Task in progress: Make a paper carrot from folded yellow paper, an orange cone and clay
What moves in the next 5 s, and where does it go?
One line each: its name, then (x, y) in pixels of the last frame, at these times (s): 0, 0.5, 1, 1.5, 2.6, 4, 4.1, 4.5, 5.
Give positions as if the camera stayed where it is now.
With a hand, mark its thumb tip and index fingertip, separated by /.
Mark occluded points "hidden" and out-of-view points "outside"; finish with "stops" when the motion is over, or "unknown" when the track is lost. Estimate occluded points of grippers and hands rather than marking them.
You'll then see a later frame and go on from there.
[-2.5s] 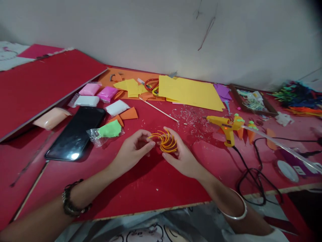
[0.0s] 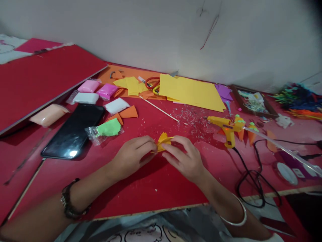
folded yellow paper spiral: (163, 142) (167, 146) (172, 157) (166, 151) (162, 147) (157, 153) (156, 154) (156, 156) (157, 160)
left hand: (154, 152)/(155, 153) (149, 160)/(158, 161) (154, 163)/(159, 163) (158, 152)/(160, 146) (154, 149)/(160, 135) (147, 148)/(156, 148) (147, 149)/(157, 148) (157, 168)/(161, 148) (161, 167)/(170, 147)
right hand: (168, 155)/(160, 146) (168, 158)/(170, 150) (167, 160)/(166, 151) (165, 154)/(163, 144) (163, 157)/(161, 138) (163, 162)/(159, 150) (163, 164)/(158, 152) (162, 167)/(159, 156) (161, 165)/(161, 157)

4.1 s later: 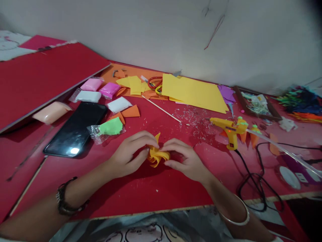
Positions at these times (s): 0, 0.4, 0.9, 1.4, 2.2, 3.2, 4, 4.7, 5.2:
folded yellow paper spiral: (157, 154) (158, 157) (159, 161) (158, 161) (158, 155) stops
orange paper cone: (131, 112) (131, 112) (131, 112) (131, 112) (131, 112) (131, 108) (129, 118) (136, 129) (140, 134)
yellow hot glue gun: (229, 128) (229, 128) (229, 128) (229, 128) (229, 128) (229, 128) (237, 124) (201, 111) (190, 123)
left hand: (149, 149)/(159, 149) (159, 168)/(163, 148) (163, 167)/(172, 148) (157, 162)/(171, 154) (149, 150)/(155, 148) (133, 112)/(132, 106) (138, 121)/(138, 121) (145, 140)/(139, 138) (145, 138)/(136, 142)
right hand: (165, 165)/(160, 152) (163, 167)/(161, 156) (163, 165)/(162, 158) (161, 170)/(164, 145) (171, 147)/(168, 142) (228, 153)/(223, 153) (232, 134)/(230, 131) (193, 124)/(196, 121) (180, 136)/(192, 135)

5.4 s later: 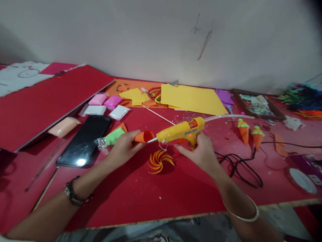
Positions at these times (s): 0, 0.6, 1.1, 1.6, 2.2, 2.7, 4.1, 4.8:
orange paper cone: (144, 137) (145, 144) (143, 143) (142, 142) (143, 141) (144, 141) (144, 145) (146, 144)
yellow hot glue gun: (182, 132) (178, 132) (176, 135) (177, 134) (180, 132) (181, 132) (178, 134) (178, 134)
left hand: (145, 142)/(144, 143) (142, 140)/(142, 139) (139, 139)/(140, 137) (137, 139)/(138, 137) (137, 139)/(138, 137) (139, 141)/(139, 138) (144, 148)/(141, 149) (146, 150)/(144, 148)
right hand: (176, 144)/(186, 139) (174, 146)/(184, 139) (179, 147)/(181, 142) (183, 144)/(185, 142) (186, 141)/(187, 139) (184, 141)/(186, 135) (187, 142)/(184, 133) (180, 143)/(184, 129)

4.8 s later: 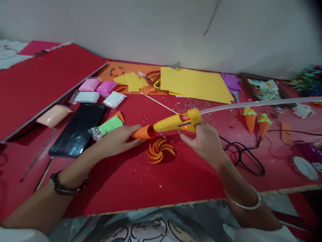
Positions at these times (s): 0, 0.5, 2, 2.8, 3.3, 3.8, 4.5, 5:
orange paper cone: (144, 133) (142, 134) (144, 138) (142, 142) stops
yellow hot glue gun: (179, 122) (180, 122) (188, 123) (187, 126) (186, 131) (185, 128) (183, 128) (180, 131)
left hand: (145, 140)/(143, 137) (141, 141)/(143, 139) (142, 154)/(136, 154) (141, 157)/(137, 156) (141, 156)/(135, 155) (140, 157)/(134, 157) (143, 152)/(149, 150) unknown
right hand: (181, 132)/(186, 116) (185, 131)/(185, 120) (185, 131)/(188, 123) (188, 133)/(187, 133) (185, 134)/(184, 133) (187, 134)/(184, 132) (176, 138)/(183, 131) (179, 139)/(179, 129)

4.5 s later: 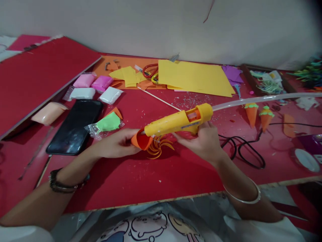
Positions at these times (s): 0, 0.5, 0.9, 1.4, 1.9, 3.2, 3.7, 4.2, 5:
orange paper cone: (141, 140) (139, 139) (138, 138) (135, 133) (134, 128) (137, 118) (136, 120) (133, 122) (133, 122)
yellow hot glue gun: (181, 122) (178, 125) (178, 127) (180, 126) (195, 118) (219, 100) stops
right hand: (174, 133)/(181, 126) (178, 134)/(178, 124) (180, 133)/(178, 125) (184, 131)/(182, 124) (189, 125)/(194, 119) (212, 125)/(215, 122) (158, 150)/(156, 149) (159, 148)/(157, 145) (163, 142)/(162, 142)

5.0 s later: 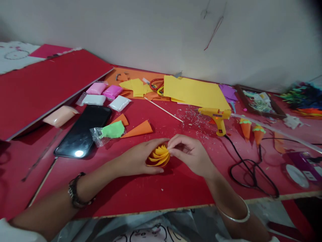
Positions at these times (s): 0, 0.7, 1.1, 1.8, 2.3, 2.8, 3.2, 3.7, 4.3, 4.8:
folded yellow paper spiral: (159, 156) (154, 160) (151, 158) (154, 160) (158, 159) (165, 148) (165, 147) (163, 147) (164, 149) (167, 151)
left hand: (164, 171)/(168, 142) (160, 169)/(161, 165) (160, 162)/(159, 152) (161, 163)/(164, 139) (161, 162)/(166, 137) (161, 155)/(167, 138) (161, 155)/(167, 138) (161, 150)/(168, 141) (160, 144)/(167, 141) (161, 145)/(167, 152)
right hand: (170, 150)/(169, 151) (166, 159)/(163, 156) (155, 180)/(157, 146) (149, 172)/(149, 153) (153, 165)/(152, 156) (161, 155)/(165, 144) (164, 152)/(166, 140) (163, 152)/(159, 139) (158, 159)/(157, 141) (161, 156)/(157, 145)

